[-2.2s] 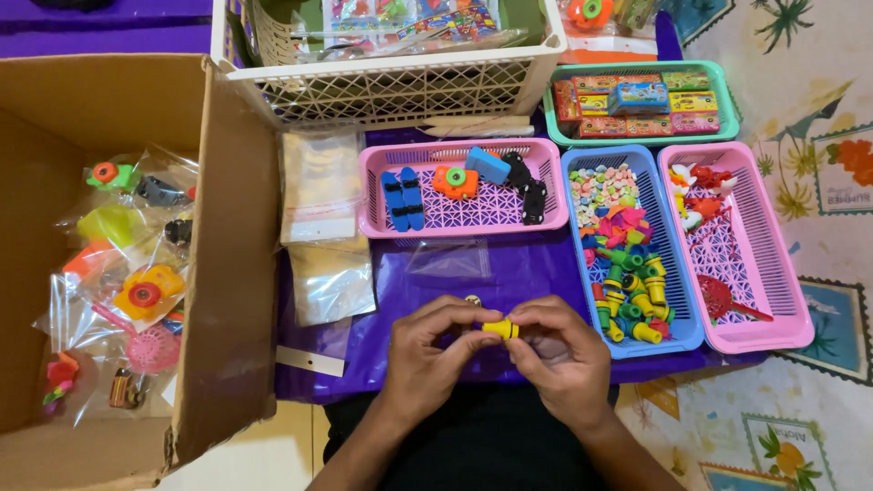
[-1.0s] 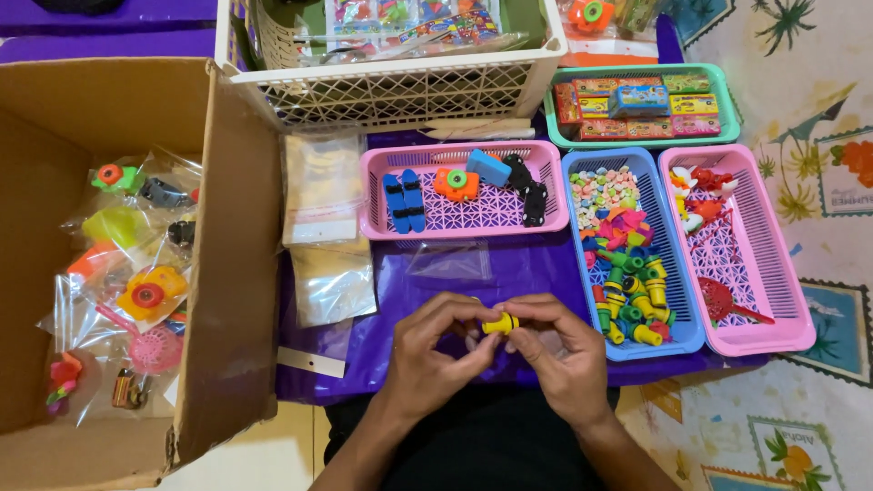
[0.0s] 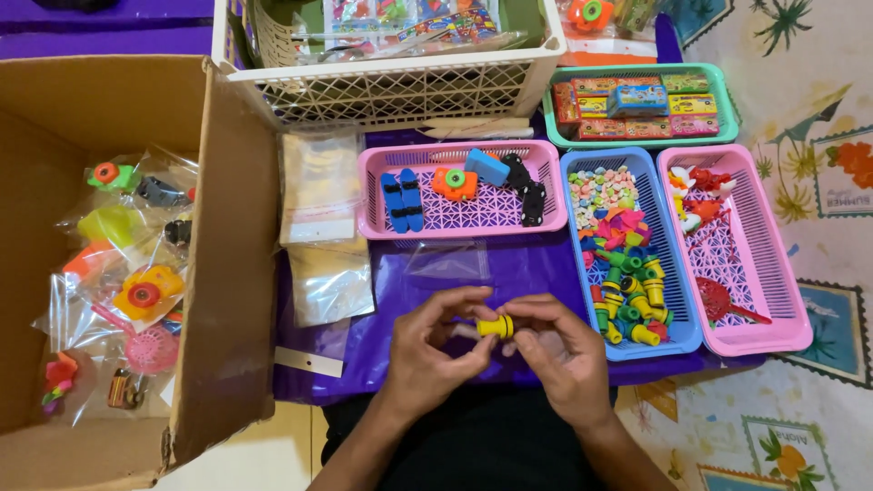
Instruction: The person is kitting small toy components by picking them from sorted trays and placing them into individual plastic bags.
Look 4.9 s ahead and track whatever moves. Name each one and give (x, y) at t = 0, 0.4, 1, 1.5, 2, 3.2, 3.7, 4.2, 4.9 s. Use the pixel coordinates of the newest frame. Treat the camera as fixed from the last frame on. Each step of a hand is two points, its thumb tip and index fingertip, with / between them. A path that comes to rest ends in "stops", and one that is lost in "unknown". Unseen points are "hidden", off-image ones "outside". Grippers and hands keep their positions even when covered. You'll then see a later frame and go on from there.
yellow toy stamp with black ring: (495, 327) (495, 327) (500, 327) (511, 340) (513, 328) (514, 336) (521, 334) (533, 313) (532, 307)
left hand: (497, 339)/(488, 289) (498, 335)/(471, 262) (506, 339)/(476, 267) (511, 347)/(486, 273) (514, 353)/(494, 285) (518, 354)/(502, 304) (513, 356)/(489, 293) (483, 335)/(479, 295) (481, 325)/(476, 289)
right hand: (519, 334)/(507, 312) (505, 340)/(504, 315) (505, 337)/(507, 317) (509, 340)/(513, 324) (510, 338)/(520, 321) (512, 352)/(519, 312) (514, 344)/(523, 322) (546, 306)/(521, 306) (522, 309)/(513, 287)

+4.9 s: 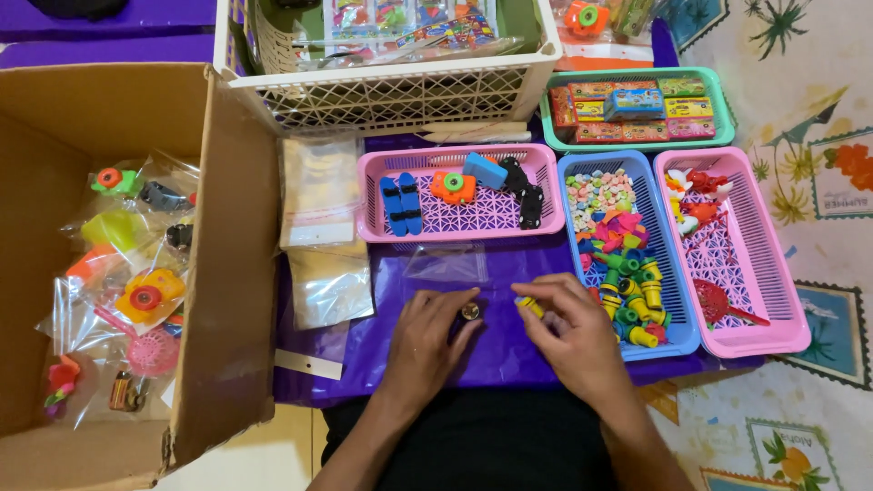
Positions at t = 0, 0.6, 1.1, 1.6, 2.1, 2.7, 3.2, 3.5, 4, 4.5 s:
left hand: (480, 325)/(475, 290) (477, 328)/(486, 303) (470, 324)/(474, 281) (469, 323)/(468, 273) (465, 326)/(450, 268) (476, 332)/(452, 277) (472, 327)/(458, 276) (472, 324)/(457, 271) (479, 331)/(477, 311) (475, 326)/(473, 308)
right hand: (522, 309)/(513, 287) (516, 307)/(514, 279) (468, 329)/(480, 313) (484, 320)/(481, 310) (509, 312)/(491, 320) (470, 346)/(471, 315) (490, 317)/(486, 320) (485, 328)/(485, 303) (481, 335)/(487, 312) (486, 328)/(488, 307)

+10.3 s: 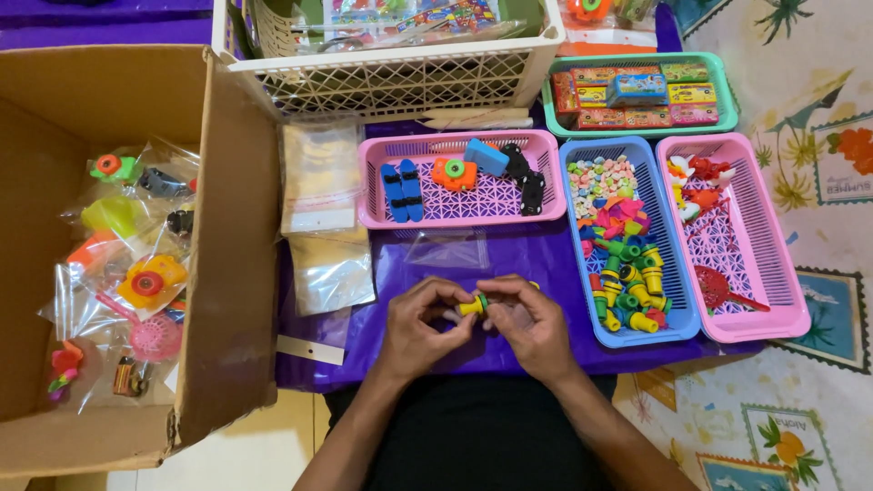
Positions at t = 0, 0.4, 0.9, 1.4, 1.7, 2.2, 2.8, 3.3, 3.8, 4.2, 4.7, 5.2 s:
left hand: (479, 316)/(468, 298) (475, 313)/(466, 297) (478, 314)/(467, 296) (477, 313)/(469, 295) (478, 310)/(475, 292) (481, 315)/(479, 294) (486, 322)/(490, 302) (482, 318)/(481, 289) (482, 321)/(469, 267) stops

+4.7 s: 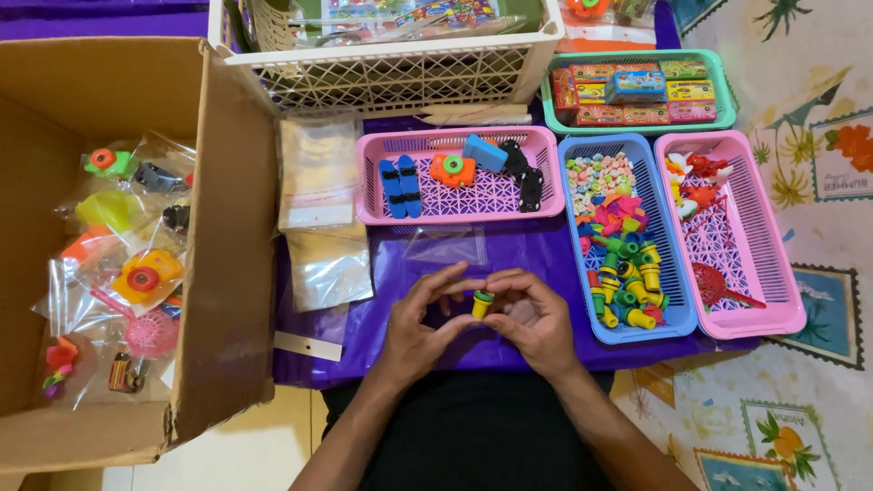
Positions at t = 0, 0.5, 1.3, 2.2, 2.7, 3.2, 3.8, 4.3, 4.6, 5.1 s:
left hand: (480, 319)/(463, 261) (488, 326)/(467, 263) (484, 324)/(478, 281) (479, 315)/(481, 286) (482, 316)/(482, 280) (472, 306)/(467, 267) (476, 307)/(475, 289) (479, 313)/(473, 282) (477, 312)/(471, 282) (480, 315)/(486, 296)
right hand: (486, 314)/(491, 285) (489, 305)/(492, 289) (493, 298)/(487, 284) (481, 323)/(488, 298) (481, 319)/(489, 298) (489, 305)/(490, 285) (485, 315)/(499, 272) (480, 310)/(480, 285) (474, 314)/(477, 288) (488, 323)/(480, 301)

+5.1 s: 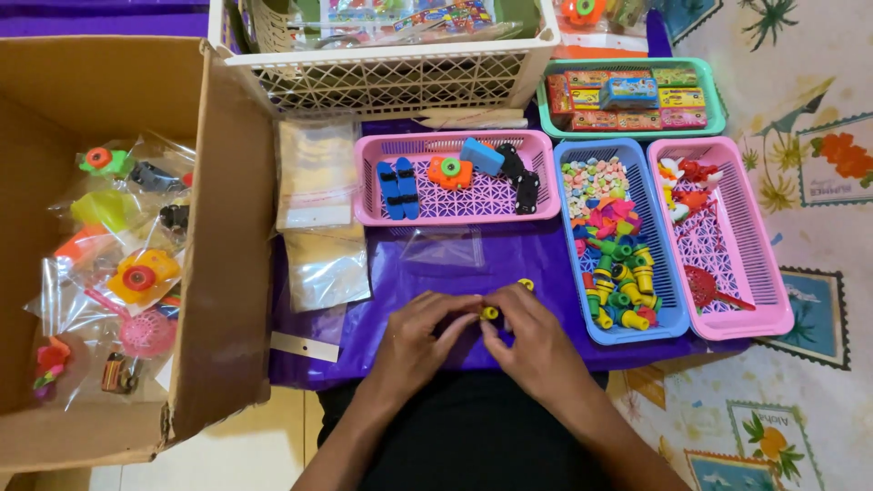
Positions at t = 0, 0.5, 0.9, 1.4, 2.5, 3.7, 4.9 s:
yellow toy stamp with green end: (490, 314) (486, 311) (486, 311) hidden (494, 288) (472, 303) (446, 313)
small clear plastic bag: (442, 247) (442, 247) (443, 257) (444, 302) (437, 294) (446, 303) (451, 306)
left hand: (479, 315)/(485, 297) (424, 266)/(406, 231) (387, 293)/(382, 263) (415, 313)/(438, 255) (394, 295)/(417, 256) (428, 297)/(447, 264) (433, 296)/(452, 266)
right hand: (486, 324)/(478, 303) (479, 274)/(490, 252) (482, 277)/(483, 277) (475, 333)/(461, 316) (496, 296)/(492, 278) (483, 305)/(484, 304) (497, 323)/(471, 314)

